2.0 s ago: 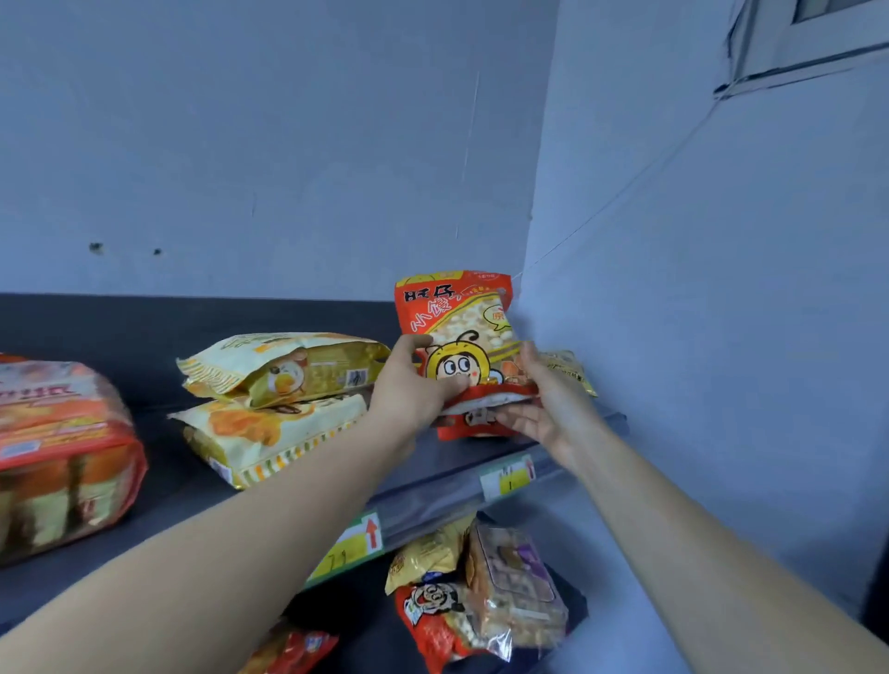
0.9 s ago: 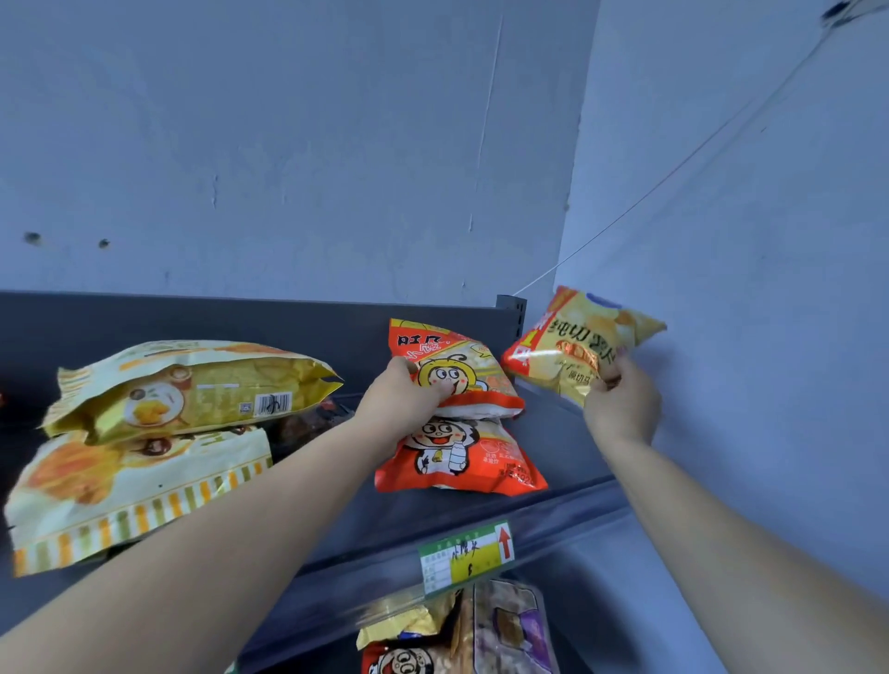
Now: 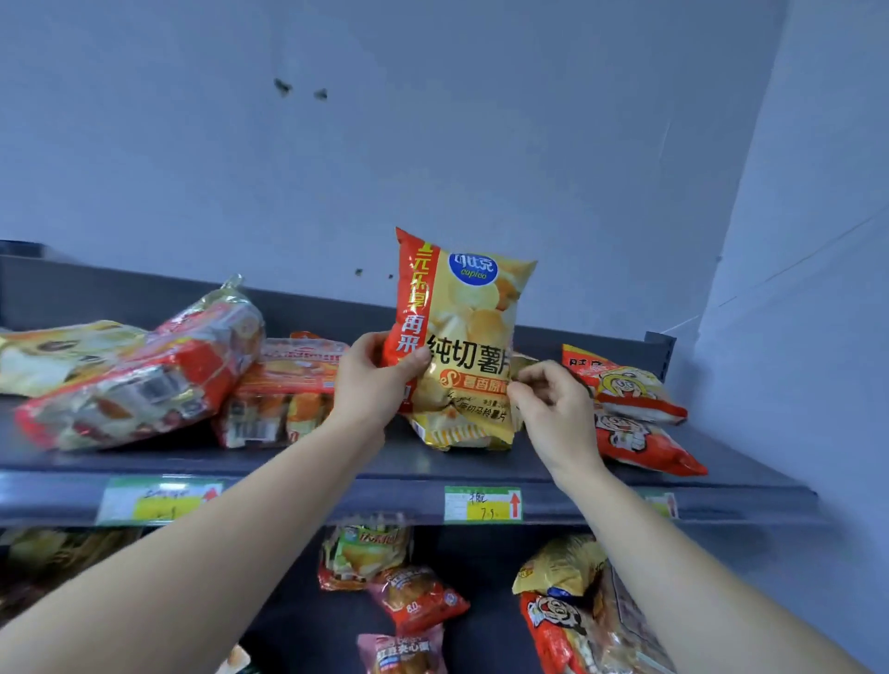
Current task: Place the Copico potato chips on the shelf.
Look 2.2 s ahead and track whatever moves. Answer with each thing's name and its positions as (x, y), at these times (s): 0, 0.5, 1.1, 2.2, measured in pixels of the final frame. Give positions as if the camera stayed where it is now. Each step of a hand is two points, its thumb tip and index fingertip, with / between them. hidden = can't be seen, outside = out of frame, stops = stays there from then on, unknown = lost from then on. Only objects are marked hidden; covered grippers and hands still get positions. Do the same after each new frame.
yellow Copico potato chip bag: (461, 333) (249, 407) outside outside
left hand: (427, 347)/(405, 337) (199, 440)/(173, 420) outside unknown
right hand: (506, 384)/(510, 384) (343, 347)/(337, 343) outside outside

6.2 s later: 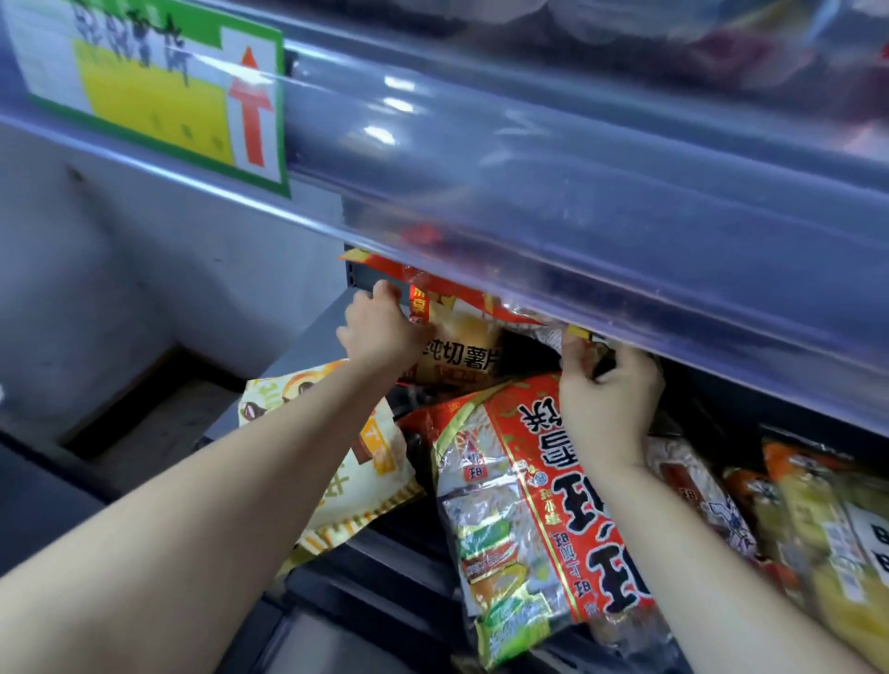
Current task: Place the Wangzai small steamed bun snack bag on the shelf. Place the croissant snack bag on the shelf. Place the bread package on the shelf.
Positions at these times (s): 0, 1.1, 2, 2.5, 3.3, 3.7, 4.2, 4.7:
red Wangzai bun bag with bee cartoon and gold base: (521, 313) (480, 546) hidden hidden hidden hidden hidden hidden
left hand: (410, 318)/(393, 306) (466, 539)/(449, 475) unknown
right hand: (571, 347)/(562, 358) (576, 486)/(542, 487) unknown

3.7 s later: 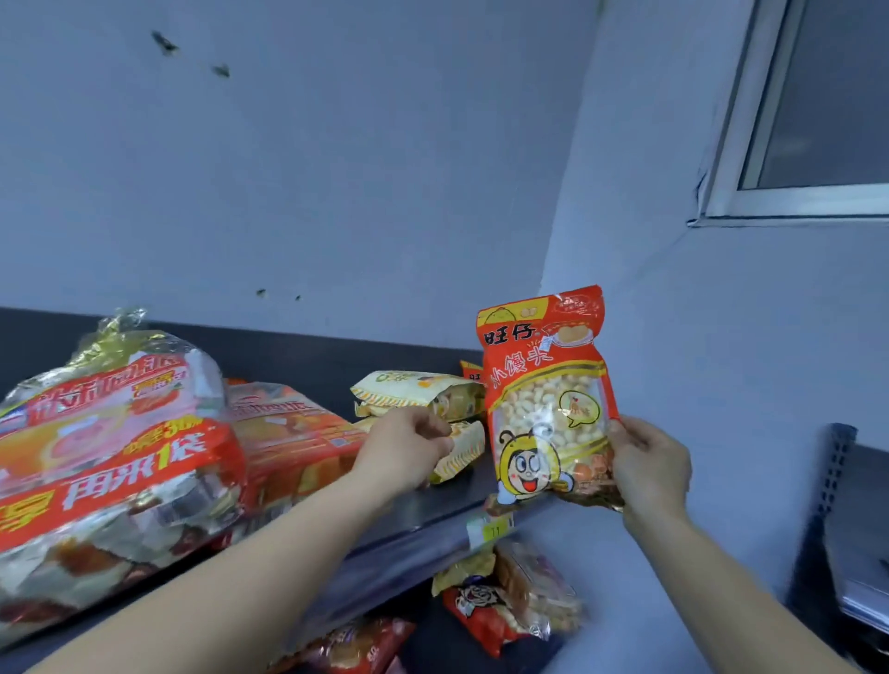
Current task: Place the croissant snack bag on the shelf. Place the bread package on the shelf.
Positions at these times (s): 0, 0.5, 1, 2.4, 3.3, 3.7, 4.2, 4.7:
red Wangzai bun bag with bee cartoon and gold base: (549, 399) (547, 389) (526, 411) (537, 392) (535, 395) (547, 403) stops
small clear-wrapped bread package: hidden hidden hidden hidden hidden (500, 376) (516, 400) (533, 456)
left hand: (448, 438)/(449, 436) (467, 431)/(466, 428) (474, 461)/(468, 451) (454, 423)/(440, 415) (458, 391)/(453, 387) (475, 341)/(493, 342) (475, 397)/(500, 382) (504, 428)/(504, 423)
right hand: (609, 421)/(598, 425) (567, 386)/(563, 384) (532, 391)/(529, 391) (538, 390)/(531, 389) (535, 390)/(529, 389) (538, 383)/(529, 383) (525, 382)/(515, 408) (545, 455)/(553, 445)

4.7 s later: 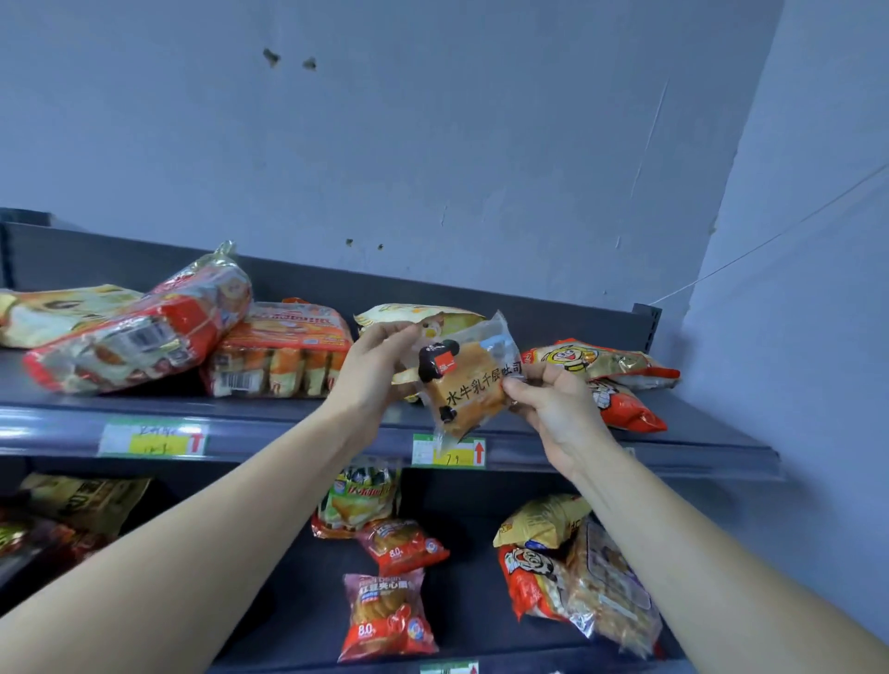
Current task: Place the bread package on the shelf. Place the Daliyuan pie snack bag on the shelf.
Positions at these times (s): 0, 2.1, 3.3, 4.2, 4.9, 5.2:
small clear-wrapped bread package: (467, 378) (324, 583) hidden hidden hidden hidden
green Daliyuan pie bag with gold tie: (357, 500) (348, 493) (53, 627) outside outside outside
left hand: (416, 337)/(423, 335) (303, 585)/(310, 565) outside outside outside outside
right hand: (501, 387)/(507, 375) (382, 464)/(392, 471) (135, 511)/(141, 518) outside outside outside

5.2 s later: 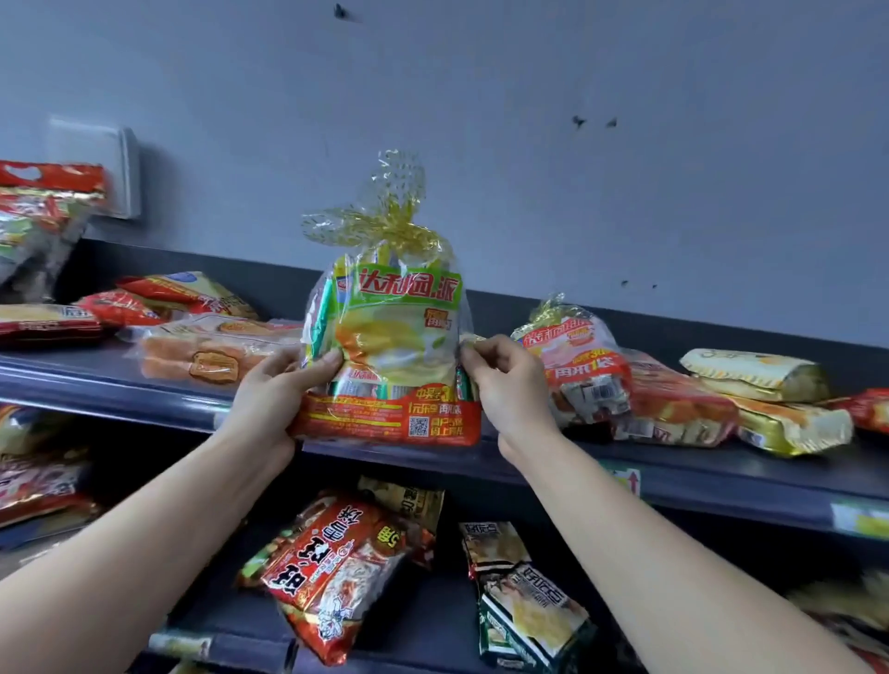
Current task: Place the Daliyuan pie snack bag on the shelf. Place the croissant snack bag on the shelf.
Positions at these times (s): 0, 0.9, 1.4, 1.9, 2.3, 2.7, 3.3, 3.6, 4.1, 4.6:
green Daliyuan pie bag with gold tie: (390, 341) (582, 326) (579, 345) (544, 366) (525, 362) (516, 358) (508, 359) (515, 363) stops
pale yellow croissant bag: (458, 358) (458, 358) (461, 346) (457, 331) (480, 224) (462, 191) (463, 159) (537, 176) (687, 242) outside
left hand: (343, 357)/(334, 356) (568, 401)/(546, 363) (471, 384)/(475, 354) (428, 312)/(436, 312) (429, 231)/(431, 231) (458, 248)/(462, 246) (448, 235)/(449, 250) (507, 261)/(514, 269) (701, 356)/(705, 344) (843, 356)/(806, 326)
right hand: (461, 343)/(461, 357) (652, 327)/(653, 342) (644, 347)/(649, 359) (603, 371)/(607, 370) (580, 364)/(590, 351) (547, 338)/(580, 338) (496, 346)/(537, 342) (618, 276)/(577, 293) (734, 301)/(752, 274) outside

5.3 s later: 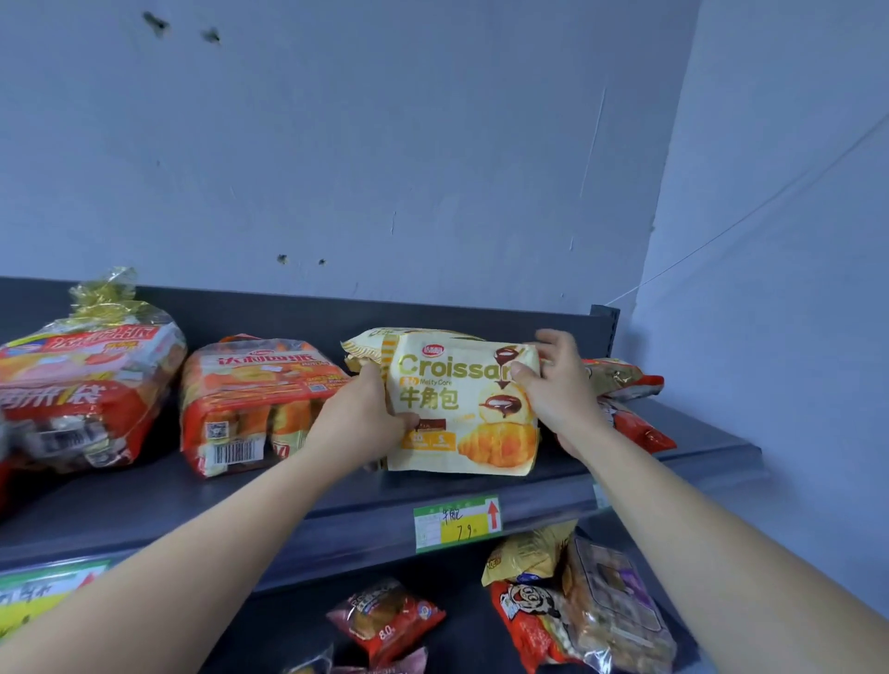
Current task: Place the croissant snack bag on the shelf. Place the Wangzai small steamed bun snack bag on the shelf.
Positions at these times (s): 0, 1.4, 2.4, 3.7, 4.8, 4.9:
red Wangzai bun bag with cow-costume cartoon: (533, 621) (533, 621) (541, 617) (522, 654) (689, 397) (675, 377)
left hand: (418, 412)/(385, 395) (511, 606)/(500, 584) (528, 645)/(518, 635) outside (701, 445)/(686, 433) (675, 395)/(665, 393)
right hand: (509, 364)/(530, 333) (593, 556)/(603, 538) (594, 629)/(595, 601) outside (764, 386)/(763, 373) (744, 358)/(756, 348)

